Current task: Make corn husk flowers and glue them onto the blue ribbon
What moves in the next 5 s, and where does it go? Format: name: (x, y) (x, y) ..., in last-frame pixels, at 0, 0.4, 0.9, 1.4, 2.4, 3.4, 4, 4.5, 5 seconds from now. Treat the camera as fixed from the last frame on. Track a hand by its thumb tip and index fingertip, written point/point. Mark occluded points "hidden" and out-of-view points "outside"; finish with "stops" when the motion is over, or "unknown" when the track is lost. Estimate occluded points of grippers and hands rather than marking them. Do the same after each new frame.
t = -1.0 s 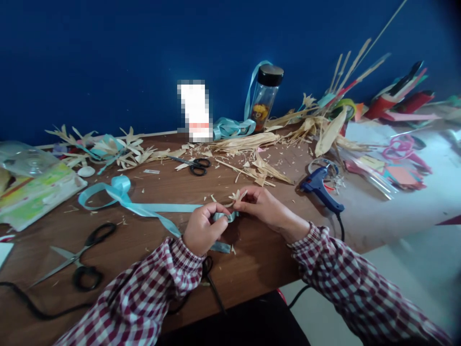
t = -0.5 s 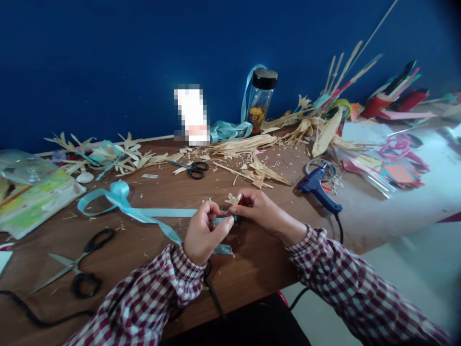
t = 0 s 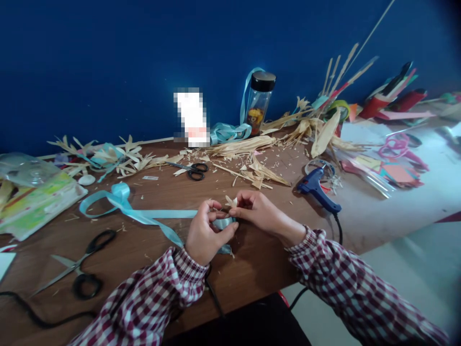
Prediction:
left hand: (236, 223)/(220, 209) (230, 222)/(224, 206) (231, 223)/(229, 223) (230, 223)/(232, 222) (230, 223)/(237, 222) (233, 224)/(234, 231) (230, 222)/(232, 225) (232, 223)/(233, 227) (233, 227)/(232, 238)
right hand: (230, 213)/(238, 212) (229, 211)/(236, 209) (231, 212)/(236, 200) (233, 205)/(235, 195) (232, 210)/(239, 194) (229, 215)/(238, 197) (231, 207)/(234, 200) (231, 209)/(235, 197) (231, 212)/(239, 198)

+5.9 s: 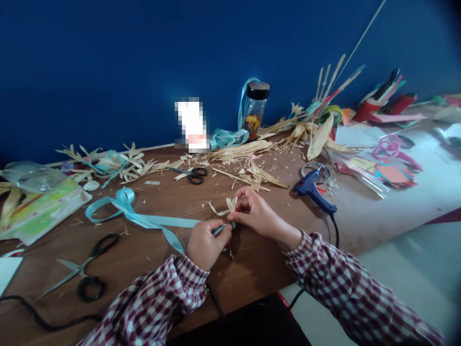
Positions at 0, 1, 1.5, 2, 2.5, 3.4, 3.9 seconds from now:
small corn husk flower: (230, 206) (229, 206) (227, 205) (225, 208) (232, 201) (238, 210) (249, 228)
left hand: (230, 226)/(233, 234) (230, 225)/(230, 230) (229, 227)/(231, 229) (231, 226)/(230, 231) (227, 221)/(230, 221) (228, 226)/(230, 229) (232, 226)/(231, 229)
right hand: (229, 217)/(236, 201) (230, 215)/(232, 202) (229, 215)/(235, 200) (228, 217)/(233, 200) (232, 209)/(233, 194) (254, 215)/(242, 197) (334, 207)/(335, 207)

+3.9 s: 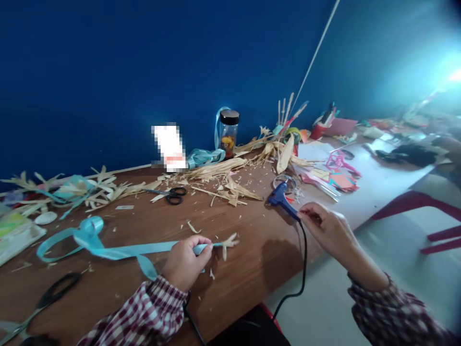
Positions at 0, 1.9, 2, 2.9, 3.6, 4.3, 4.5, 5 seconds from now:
small corn husk flower: (228, 244) hidden (210, 214) (212, 221) stops
blue hot glue gun: (281, 198) (233, 206) (232, 207) (226, 212) (261, 217) (249, 232) stops
right hand: (298, 215)/(299, 215) (221, 226)/(236, 200) (222, 226)/(235, 200) (223, 227)/(229, 201) (267, 225)/(266, 239) (258, 235)/(257, 251) (256, 236)/(255, 251) (257, 237)/(260, 252)

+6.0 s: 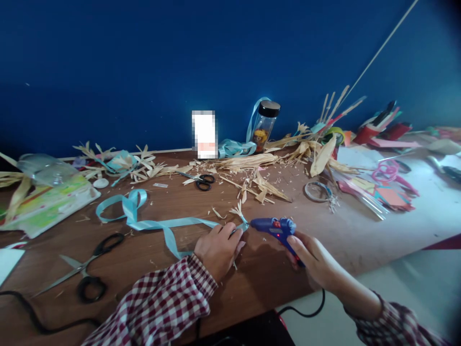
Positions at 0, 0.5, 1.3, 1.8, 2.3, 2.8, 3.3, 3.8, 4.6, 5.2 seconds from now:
blue hot glue gun: (279, 230) (279, 230) (281, 233) (285, 235) (317, 201) stops
left hand: (242, 241)/(240, 234) (242, 241)/(241, 233) (241, 241)/(241, 233) (241, 241)/(241, 232) (239, 237)/(240, 233) (235, 234)/(234, 231) (229, 231)/(236, 228) (229, 230)/(233, 227) (228, 230)/(231, 231) (227, 229)/(230, 230)
right hand: (287, 236)/(289, 254) (288, 236)/(287, 253) (290, 239)/(292, 256) (293, 243)/(295, 257) (320, 213)/(325, 206) (279, 219)/(275, 223) (236, 213)/(234, 217) (231, 215)/(231, 215) (231, 215)/(226, 214) (233, 214)/(231, 214)

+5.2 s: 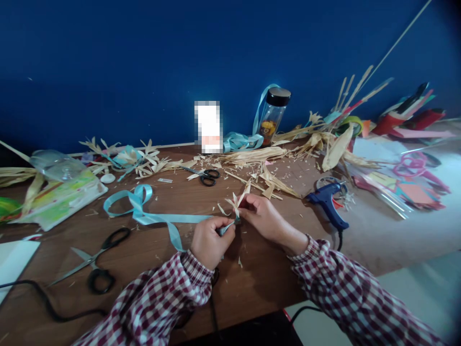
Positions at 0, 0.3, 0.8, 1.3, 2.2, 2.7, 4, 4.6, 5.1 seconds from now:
small corn husk flower: (236, 204) (235, 204) (233, 206) (231, 205) (236, 201) (235, 203) (230, 205) stops

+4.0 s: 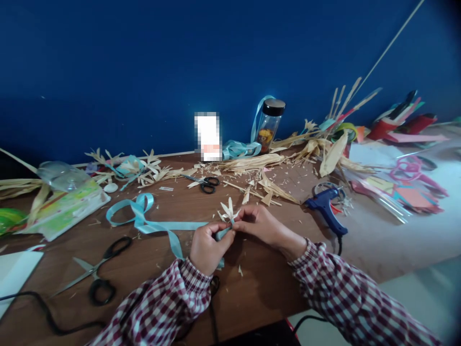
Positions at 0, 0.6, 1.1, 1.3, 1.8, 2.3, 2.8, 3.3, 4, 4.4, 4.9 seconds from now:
small corn husk flower: (229, 212) (228, 215) (226, 212) (227, 210) (234, 220) (234, 220) (234, 219) (222, 206) (235, 210) (234, 213) (236, 209)
left hand: (235, 231)/(235, 230) (226, 228)/(230, 230) (229, 228)/(229, 234) (226, 225)/(226, 232) (225, 228)/(231, 229) (229, 231)/(231, 236) (229, 231)/(233, 237) (227, 219)/(228, 220) (236, 229)/(238, 225) (232, 229)/(231, 233) (232, 228)/(237, 226)
right hand: (232, 226)/(235, 225) (236, 220)/(232, 212) (240, 220)/(234, 223) (242, 216)/(235, 219) (240, 215)/(238, 215) (238, 221)/(238, 217) (237, 223)/(236, 218) (244, 206)/(238, 201) (233, 218)/(231, 219) (233, 219)/(232, 224) (235, 215)/(233, 219)

